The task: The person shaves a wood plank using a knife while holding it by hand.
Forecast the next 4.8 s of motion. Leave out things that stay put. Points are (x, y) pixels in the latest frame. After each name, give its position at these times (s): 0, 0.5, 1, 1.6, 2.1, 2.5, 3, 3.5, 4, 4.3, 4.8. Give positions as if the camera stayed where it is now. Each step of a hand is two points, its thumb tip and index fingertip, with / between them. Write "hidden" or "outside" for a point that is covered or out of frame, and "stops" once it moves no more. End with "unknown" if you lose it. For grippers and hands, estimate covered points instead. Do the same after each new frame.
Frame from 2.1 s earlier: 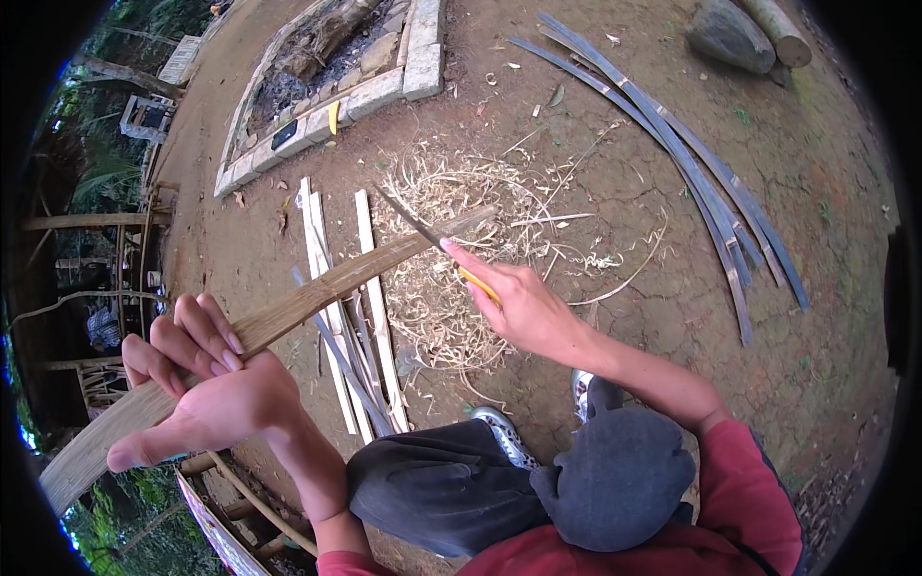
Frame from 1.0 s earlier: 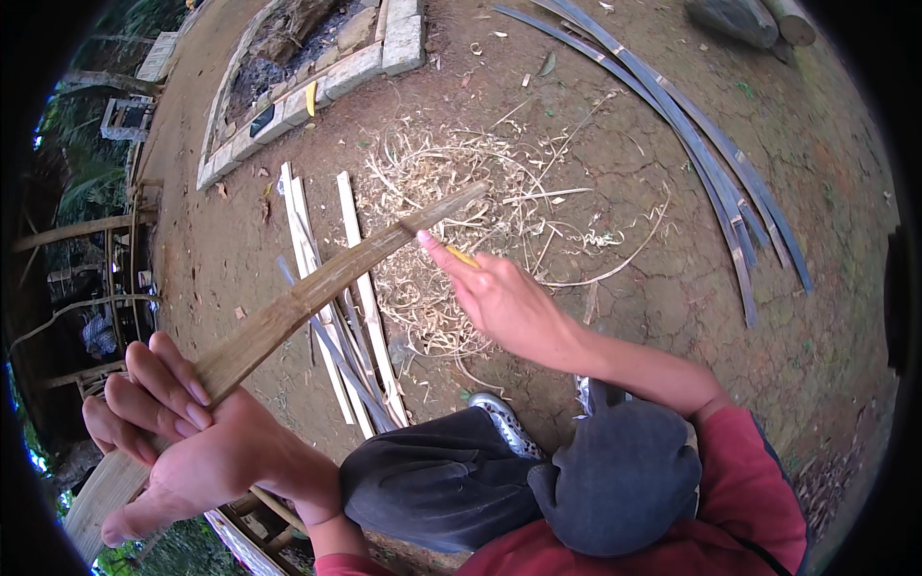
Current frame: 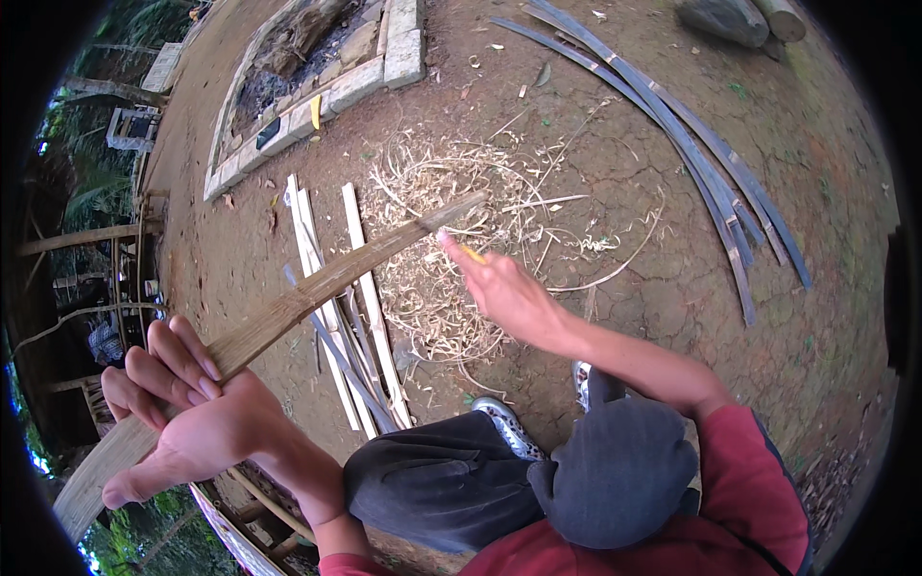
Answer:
long flat bamboo plank: (305, 295) (303, 308) (302, 310) (300, 312) (293, 320) (303, 318) (292, 315) (297, 298) stops
yellow-handled knife: (447, 238) (414, 251) (435, 238) (441, 231) (406, 239) (430, 229) (445, 234) (447, 246) (456, 221) (430, 236) (422, 238)
right hand: (466, 285)/(436, 241) (458, 273)/(426, 235) (465, 274)/(435, 234) (471, 276)/(444, 237) (452, 272)/(423, 231) (459, 270)/(431, 226) (480, 272)/(455, 229) (475, 283)/(458, 234) (486, 256)/(462, 216) (472, 268)/(445, 231) (461, 273)/(434, 231)

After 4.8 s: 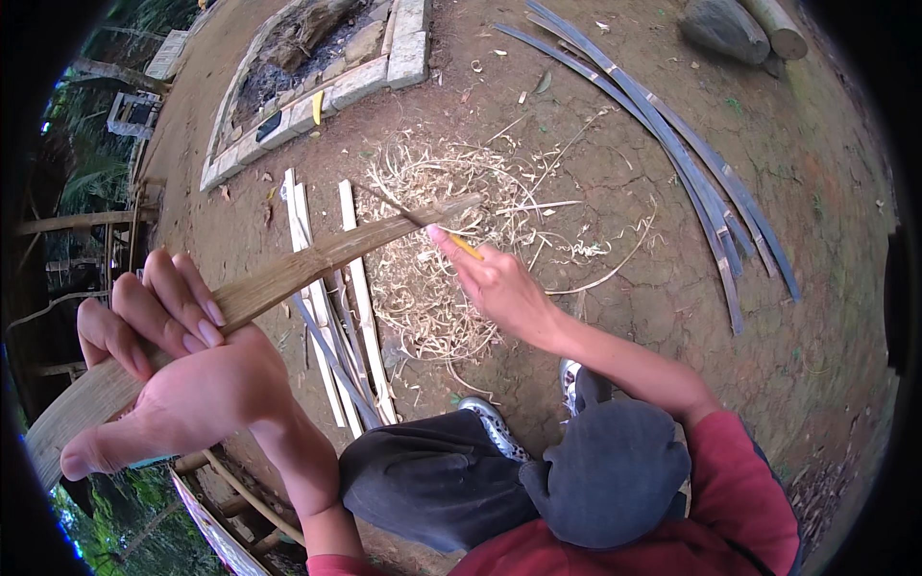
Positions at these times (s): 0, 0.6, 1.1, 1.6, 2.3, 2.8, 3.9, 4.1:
long flat bamboo plank: (310, 264) (322, 250) (326, 247) (313, 261) (296, 294) (279, 308) stops
yellow-handled knife: (428, 228) (493, 224) (446, 220) (438, 226) (463, 250) (432, 251) (448, 233) (429, 239)
left hand: (86, 473)/(141, 342) (61, 477)/(138, 339) (63, 452)/(139, 341) (64, 460)/(134, 356) (81, 491)/(129, 391) (72, 486)/(116, 397) (71, 490)/(111, 392) (82, 483)/(115, 397)
right hand: (463, 265)/(440, 222) (512, 242)/(497, 210) (470, 254)/(453, 213) (470, 258)/(447, 221) (485, 284)/(471, 240) (470, 296)/(445, 251) (474, 270)/(453, 232) (462, 278)/(441, 233)

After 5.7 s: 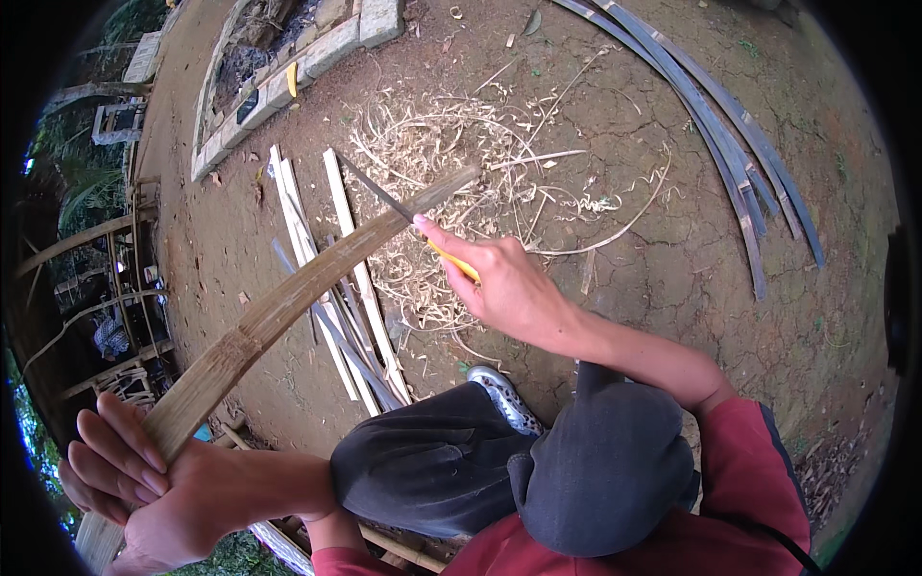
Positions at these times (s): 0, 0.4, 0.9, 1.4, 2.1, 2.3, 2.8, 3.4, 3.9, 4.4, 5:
long flat bamboo plank: (242, 343) (247, 338) (246, 339) (252, 341) (252, 346) (245, 348) (254, 326) (234, 340) (242, 340) (244, 343) (248, 332)
yellow-handled knife: (415, 225) (387, 229) (411, 208) (405, 230) (438, 210) (424, 220) (390, 231) (434, 213) (423, 228) (430, 215) (432, 217)
right hand: (455, 267)/(424, 223) (429, 272)/(391, 222) (456, 243)/(418, 200) (463, 265)/(423, 224) (473, 246)/(443, 206) (461, 256)/(432, 214) (435, 270)/(390, 228) (469, 240)/(439, 205) (463, 257)/(431, 218) (462, 243)/(436, 209) (461, 256)/(431, 223)

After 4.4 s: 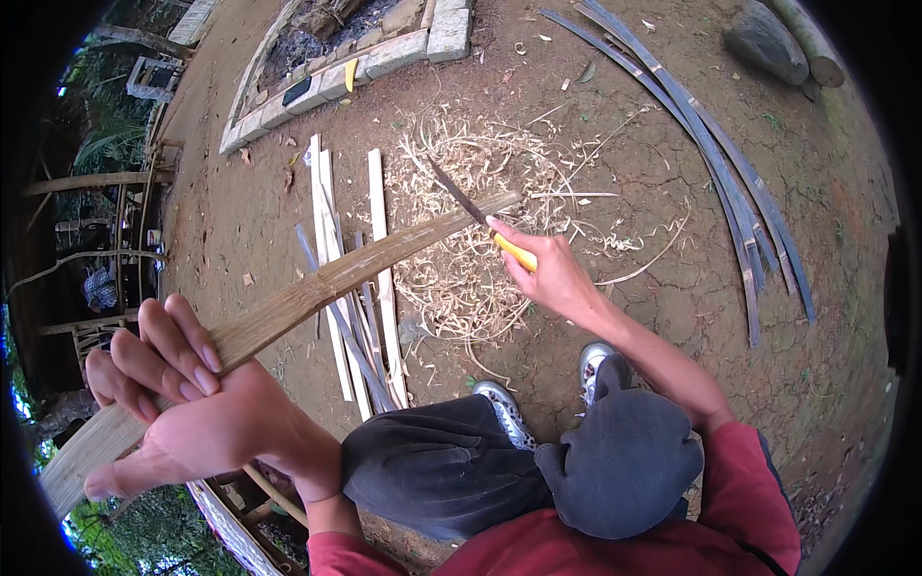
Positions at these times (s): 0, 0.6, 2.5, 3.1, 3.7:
long flat bamboo plank: (324, 285) (322, 280) (298, 281) (318, 263) (303, 287)
yellow-handled knife: (486, 225) (488, 226) (515, 225) (589, 263) (566, 279)
left hand: (96, 502)/(134, 392) (93, 499)/(130, 384) (82, 485)/(130, 381) (112, 394)/(153, 348) (107, 432)/(151, 376)
right hand: (510, 255)/(492, 220) (506, 266)/(487, 232) (532, 256)/(522, 218) (593, 290)/(597, 261) (574, 309)/(573, 279)

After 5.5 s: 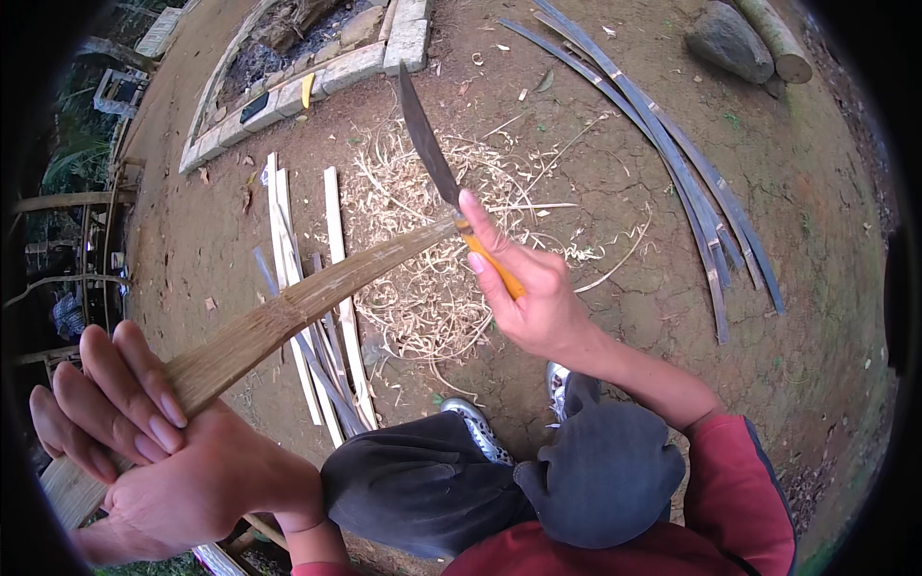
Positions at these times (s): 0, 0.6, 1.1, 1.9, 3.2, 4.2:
long flat bamboo plank: (288, 310) (289, 305) (299, 298) (318, 304) (315, 283) (312, 279)
yellow-handled knife: (458, 213) (454, 203) (462, 234) (468, 204) (469, 230) (463, 223)
right hand: (477, 277)/(456, 218) (478, 257)/(463, 190) (490, 269)/(467, 219) (488, 264)/(482, 200) (498, 271)/(481, 231) (485, 266)/(465, 217)

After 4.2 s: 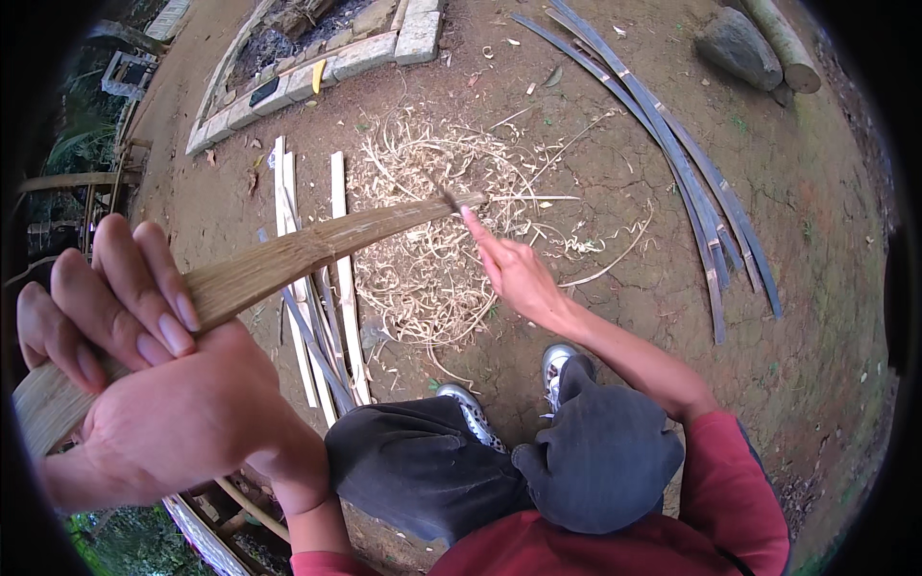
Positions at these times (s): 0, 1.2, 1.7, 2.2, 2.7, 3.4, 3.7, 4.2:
long flat bamboo plank: (314, 246) (300, 250) (282, 258) (253, 285) (285, 269) (303, 263) (341, 246) (323, 250)
yellow-handled knife: (460, 210) (460, 215) (468, 228) (452, 202) (467, 171) (456, 221) (475, 218) (486, 231)
right hand: (480, 253)/(461, 204) (485, 252)/(466, 210) (489, 251)/(469, 206) (477, 235)/(462, 182) (483, 219)/(476, 159) (477, 262)/(459, 212) (484, 249)/(479, 201) (490, 248)/(478, 198)

